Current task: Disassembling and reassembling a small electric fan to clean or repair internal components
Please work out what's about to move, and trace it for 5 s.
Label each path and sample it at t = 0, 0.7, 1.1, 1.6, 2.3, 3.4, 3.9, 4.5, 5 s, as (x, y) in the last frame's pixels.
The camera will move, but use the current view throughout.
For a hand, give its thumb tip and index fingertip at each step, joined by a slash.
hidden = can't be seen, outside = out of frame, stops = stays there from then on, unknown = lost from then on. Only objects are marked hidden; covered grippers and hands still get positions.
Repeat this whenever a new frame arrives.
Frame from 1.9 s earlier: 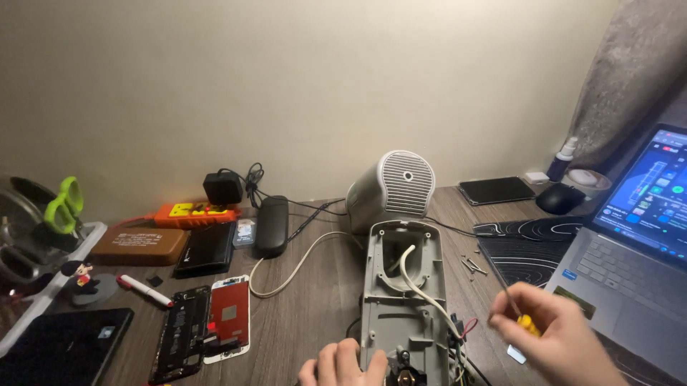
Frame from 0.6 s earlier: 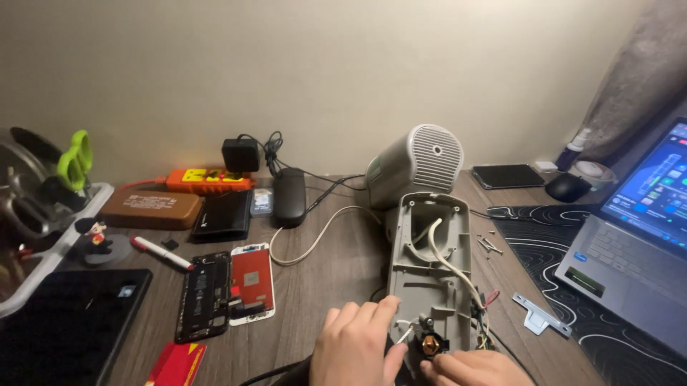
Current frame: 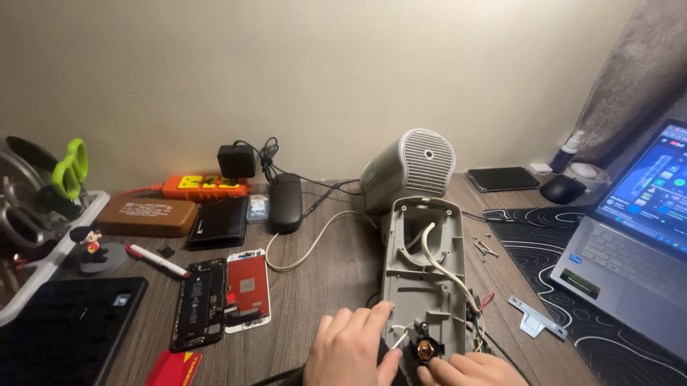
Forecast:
yellow-handled screwdriver: hidden (489, 376) (481, 385) outside outside outside outside outside (441, 383)
right hand: (430, 364)/(433, 373) outside outside outside outside outside outside outside outside

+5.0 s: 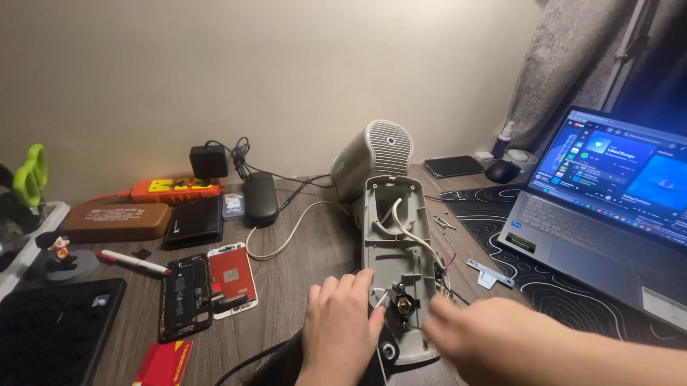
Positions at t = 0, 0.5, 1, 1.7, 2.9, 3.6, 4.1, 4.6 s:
right hand: (451, 344)/(438, 332) (432, 369)/(459, 361) (466, 357)/(454, 363) (455, 355)/(439, 343) (463, 363)/(444, 357) (433, 348)/(449, 346) (438, 375)/(460, 357) (446, 352)/(442, 340)

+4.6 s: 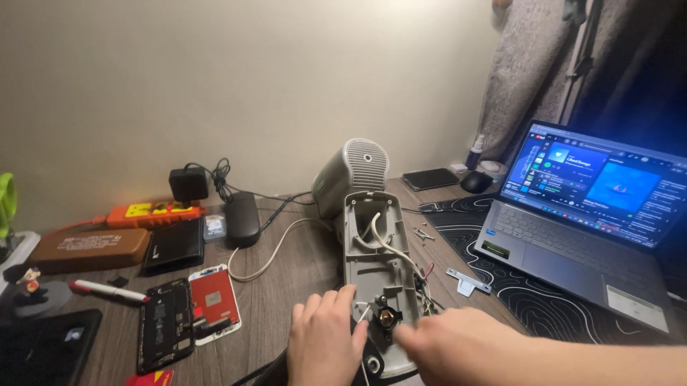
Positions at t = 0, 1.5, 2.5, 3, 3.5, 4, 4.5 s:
right hand: (426, 360)/(422, 348) (431, 369)/(432, 360) (429, 359)/(429, 355) (430, 352)/(423, 363) (428, 363)/(431, 359) (432, 342)/(414, 358) (423, 358)/(440, 358)

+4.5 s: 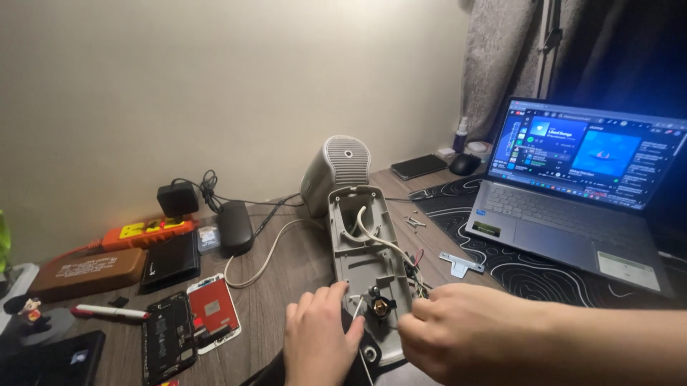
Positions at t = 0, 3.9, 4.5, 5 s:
black switch and capacitor wiring assembly: (415, 280) hidden hidden (394, 303)
left hand: (361, 320)/(344, 287) (350, 290)/(347, 286) (367, 282)/(347, 287) (361, 287)/(348, 287)

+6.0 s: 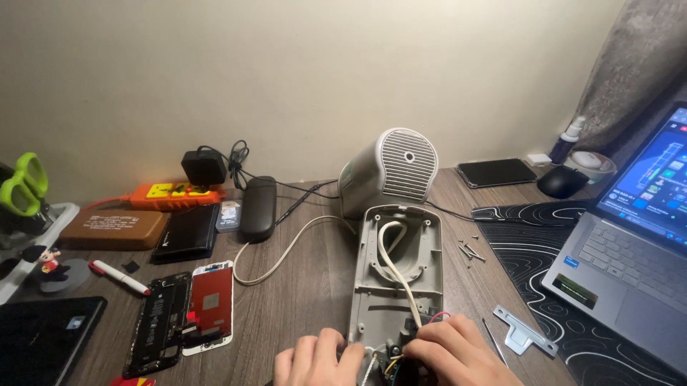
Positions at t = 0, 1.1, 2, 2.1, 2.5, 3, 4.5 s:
black switch and capacitor wiring assembly: (407, 365) (409, 370) (396, 368) (397, 368) (397, 369) (398, 368) (396, 375)
left hand: (348, 357)/(353, 357) outside/(353, 360) (383, 381)/(357, 371) (386, 378)/(357, 372) (388, 377)/(354, 375) outside/(359, 374) outside/(360, 374)
right hand: (412, 371)/(404, 351) outside/(411, 355) (399, 379)/(395, 352) (395, 382)/(394, 355) outside/(394, 361) outside/(395, 342) (417, 365)/(397, 361)

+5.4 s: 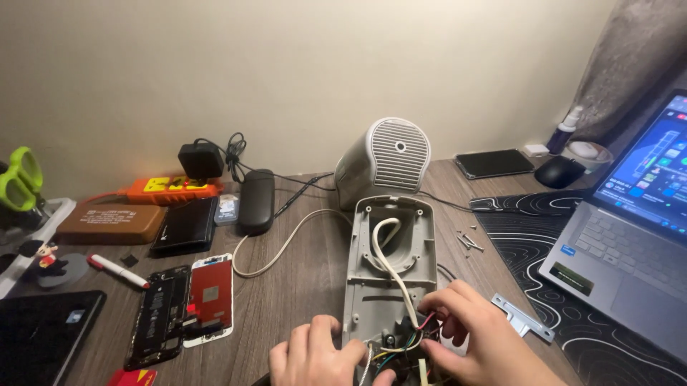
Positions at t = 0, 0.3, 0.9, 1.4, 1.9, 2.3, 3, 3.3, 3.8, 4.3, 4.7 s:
black switch and capacitor wiring assembly: (411, 352) (412, 347) (409, 345) (410, 345) (411, 345) (411, 343) (410, 348) (396, 341) (393, 345) (402, 342) (407, 337)
left hand: (399, 367)/(357, 358) (402, 364)/(357, 358) (343, 345)/(339, 345) (345, 348)/(339, 346) (341, 343)/(338, 341) (343, 345)/(339, 343) (344, 343)/(357, 346) (352, 337)/(359, 346) (350, 333)/(340, 339) (343, 341)/(345, 347) (344, 340)/(344, 345)
right hand: (427, 344)/(419, 320) (422, 346)/(426, 316) (424, 348)/(423, 316) (431, 354)/(418, 305) (435, 344)/(422, 304) (430, 340)/(421, 301) (415, 349)/(433, 333) (393, 362)/(432, 330) (392, 316)/(433, 333) (414, 357)/(413, 343) (421, 332)/(414, 320)

